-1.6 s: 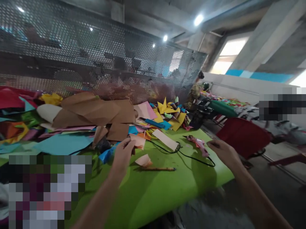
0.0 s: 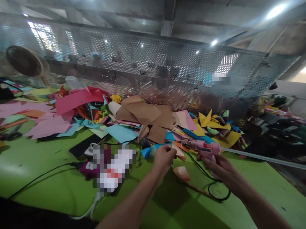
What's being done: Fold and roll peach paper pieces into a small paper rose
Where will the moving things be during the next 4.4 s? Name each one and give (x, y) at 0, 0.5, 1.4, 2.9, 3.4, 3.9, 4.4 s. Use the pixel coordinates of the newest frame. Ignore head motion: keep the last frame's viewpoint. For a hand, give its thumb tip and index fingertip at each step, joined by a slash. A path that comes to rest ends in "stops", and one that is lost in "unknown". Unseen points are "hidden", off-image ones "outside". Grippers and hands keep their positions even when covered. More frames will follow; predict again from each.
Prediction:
pink hot glue gun: (207, 149) (204, 149) (203, 150) (207, 153) (208, 154) (210, 153) (214, 154)
left hand: (174, 153)/(174, 157) (174, 152)/(175, 157) (174, 151)/(175, 157) (174, 149)/(173, 155) (175, 148)/(174, 154) (176, 148)/(174, 154) (176, 146)/(174, 153)
right hand: (201, 157)/(197, 159) (197, 158)/(197, 162) (196, 159)/(198, 164) (200, 161)/(202, 167) (202, 162)/(207, 170) (202, 162)/(210, 170) (206, 163)/(214, 173)

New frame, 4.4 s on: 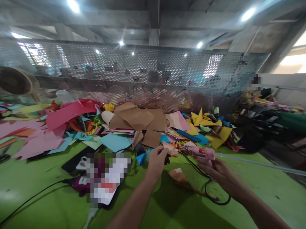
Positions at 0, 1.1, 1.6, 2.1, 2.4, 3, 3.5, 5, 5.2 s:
pink hot glue gun: (202, 153) (204, 153) (232, 153) (256, 166) (252, 168) stops
peach paper cone: (177, 175) (177, 175) (177, 175) (177, 175) (177, 175) (177, 178) (184, 156) stops
left hand: (169, 149)/(167, 156) (170, 149)/(168, 156) (169, 148)/(168, 155) (168, 148)/(164, 151) (167, 148)/(163, 149) (167, 148)/(164, 150) (170, 150)/(167, 152) (176, 152)/(173, 151) (175, 152)/(173, 151)
right hand: (198, 162)/(207, 172) (199, 163)/(207, 172) (226, 158)/(221, 163) (249, 162)/(251, 170) (253, 166)/(260, 174) (187, 177)/(183, 174) (185, 152)/(185, 152) (183, 152)/(184, 155) (183, 152)/(183, 155)

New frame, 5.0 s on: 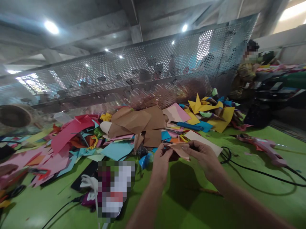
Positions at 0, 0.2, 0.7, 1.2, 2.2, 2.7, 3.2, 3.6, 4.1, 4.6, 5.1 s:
folded peach paper piece: (175, 148) (175, 148) (177, 148) (176, 148) (177, 148) (177, 148) (179, 149) (180, 151) stops
peach paper cone: (182, 152) (183, 152) (183, 153) (182, 153) (184, 155) (186, 155) (187, 157) (187, 159) (189, 160) stops

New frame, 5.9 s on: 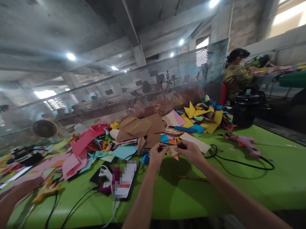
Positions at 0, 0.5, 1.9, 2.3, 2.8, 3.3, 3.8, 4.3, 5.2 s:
right hand: (175, 148)/(177, 148) (175, 148)/(176, 148) (175, 147)/(177, 149) (175, 148)/(176, 150) (173, 151)/(173, 151) (174, 151)/(174, 153) (173, 151)/(174, 153) (174, 151)/(175, 152) (180, 140)/(181, 148)

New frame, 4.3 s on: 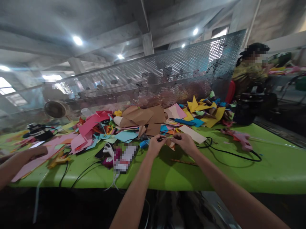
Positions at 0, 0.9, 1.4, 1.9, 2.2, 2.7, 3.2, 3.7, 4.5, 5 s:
peach paper cone: (172, 144) (171, 144) (172, 145) (172, 146) (174, 145) (172, 143) (171, 142) (178, 139) (173, 138) (174, 138)
left hand: (167, 139)/(166, 138) (165, 139)/(166, 139) (168, 141)/(168, 141) (167, 140)/(168, 140) (168, 139)/(169, 139) (166, 138)/(166, 139) (165, 137)/(164, 139) (171, 141)/(171, 139) (174, 143)/(172, 140) (172, 140)/(172, 140)
right hand: (171, 138)/(172, 140) (177, 129)/(178, 136) (171, 138)/(174, 141) (170, 138)/(173, 141) (172, 136)/(173, 140) (171, 138)/(172, 140) (170, 137)/(172, 139) (174, 137)/(172, 134) (172, 133)/(177, 136) (173, 132)/(175, 136)

